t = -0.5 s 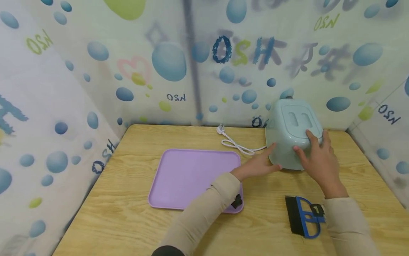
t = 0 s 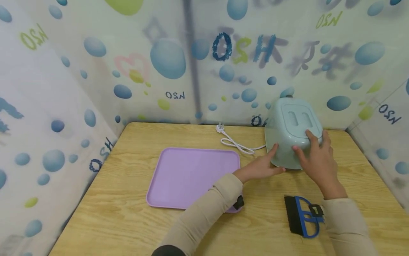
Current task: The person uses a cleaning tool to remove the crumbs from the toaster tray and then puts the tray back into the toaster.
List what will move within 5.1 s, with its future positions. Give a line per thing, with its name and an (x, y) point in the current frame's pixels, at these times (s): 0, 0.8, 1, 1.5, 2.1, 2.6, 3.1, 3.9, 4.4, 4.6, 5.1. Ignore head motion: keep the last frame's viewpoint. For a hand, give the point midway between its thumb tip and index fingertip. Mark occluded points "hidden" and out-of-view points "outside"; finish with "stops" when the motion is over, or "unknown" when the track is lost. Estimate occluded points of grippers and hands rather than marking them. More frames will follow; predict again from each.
light blue toaster: (292, 132) (292, 134) (292, 134) (292, 136) (292, 140) (291, 142) (290, 143) stops
left hand: (277, 156) (275, 157) (274, 158) (273, 158) (271, 159) (269, 162) (268, 164) (267, 169) (269, 183) (268, 185) (269, 176)
right hand: (300, 138) (297, 143) (296, 144) (295, 147) (294, 152) (293, 154) (292, 157) (290, 159) (291, 159) (291, 159) (289, 157)

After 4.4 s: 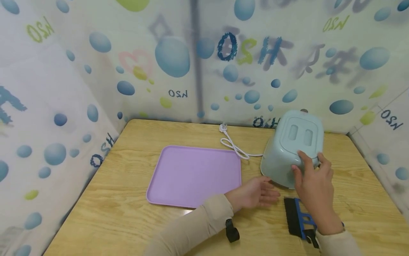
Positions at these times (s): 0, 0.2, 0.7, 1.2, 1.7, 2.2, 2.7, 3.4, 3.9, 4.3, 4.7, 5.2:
left hand: (270, 184) (269, 186) (270, 177) (270, 177) (273, 176) (274, 179) (272, 177) (270, 179) (270, 183) (269, 185) (267, 188) (267, 192)
right hand: (293, 161) (293, 161) (291, 158) (287, 157) (283, 156) stops

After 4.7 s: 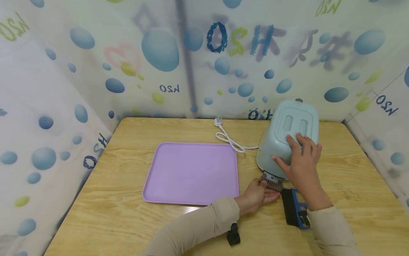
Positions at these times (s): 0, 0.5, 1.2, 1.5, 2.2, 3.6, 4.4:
metal crumb tray: (272, 181) (272, 183) (272, 183) (271, 184) (271, 187) (267, 194) (261, 199)
left hand: (263, 181) (264, 185) (263, 189) (264, 191) (264, 193) (257, 207) (248, 216)

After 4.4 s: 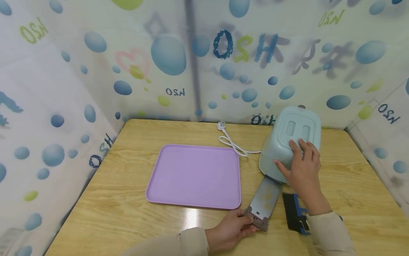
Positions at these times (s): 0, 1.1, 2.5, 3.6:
metal crumb tray: (263, 203) (252, 202) (232, 187) (200, 164)
left hand: (250, 218) (237, 219) (213, 201) (178, 176)

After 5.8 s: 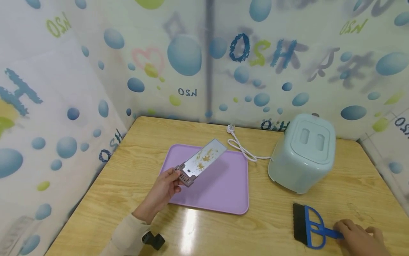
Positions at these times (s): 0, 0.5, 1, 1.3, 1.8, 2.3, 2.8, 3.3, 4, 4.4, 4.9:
blue hand brush: (316, 228) (317, 226) (318, 225) (317, 224) (327, 227) (328, 218) (323, 206) (310, 186) (298, 164) (285, 157) (263, 158)

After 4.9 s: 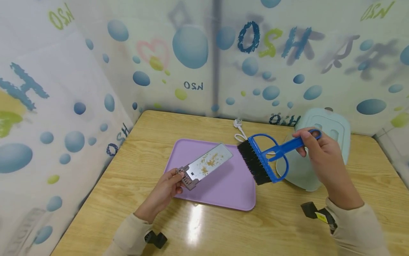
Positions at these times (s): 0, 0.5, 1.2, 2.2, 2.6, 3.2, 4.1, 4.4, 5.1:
metal crumb tray: (206, 166) (206, 167) (207, 168) (209, 167) (208, 168) (208, 169) (207, 172) (206, 173) (204, 175)
blue hand brush: (272, 156) (252, 159) (229, 165) (215, 171) (214, 171) (216, 171) (224, 167) (228, 165) (236, 163)
right hand: (294, 135) (272, 138) (245, 146) (229, 152) (226, 153) (228, 153) (236, 151) (239, 150) (246, 148)

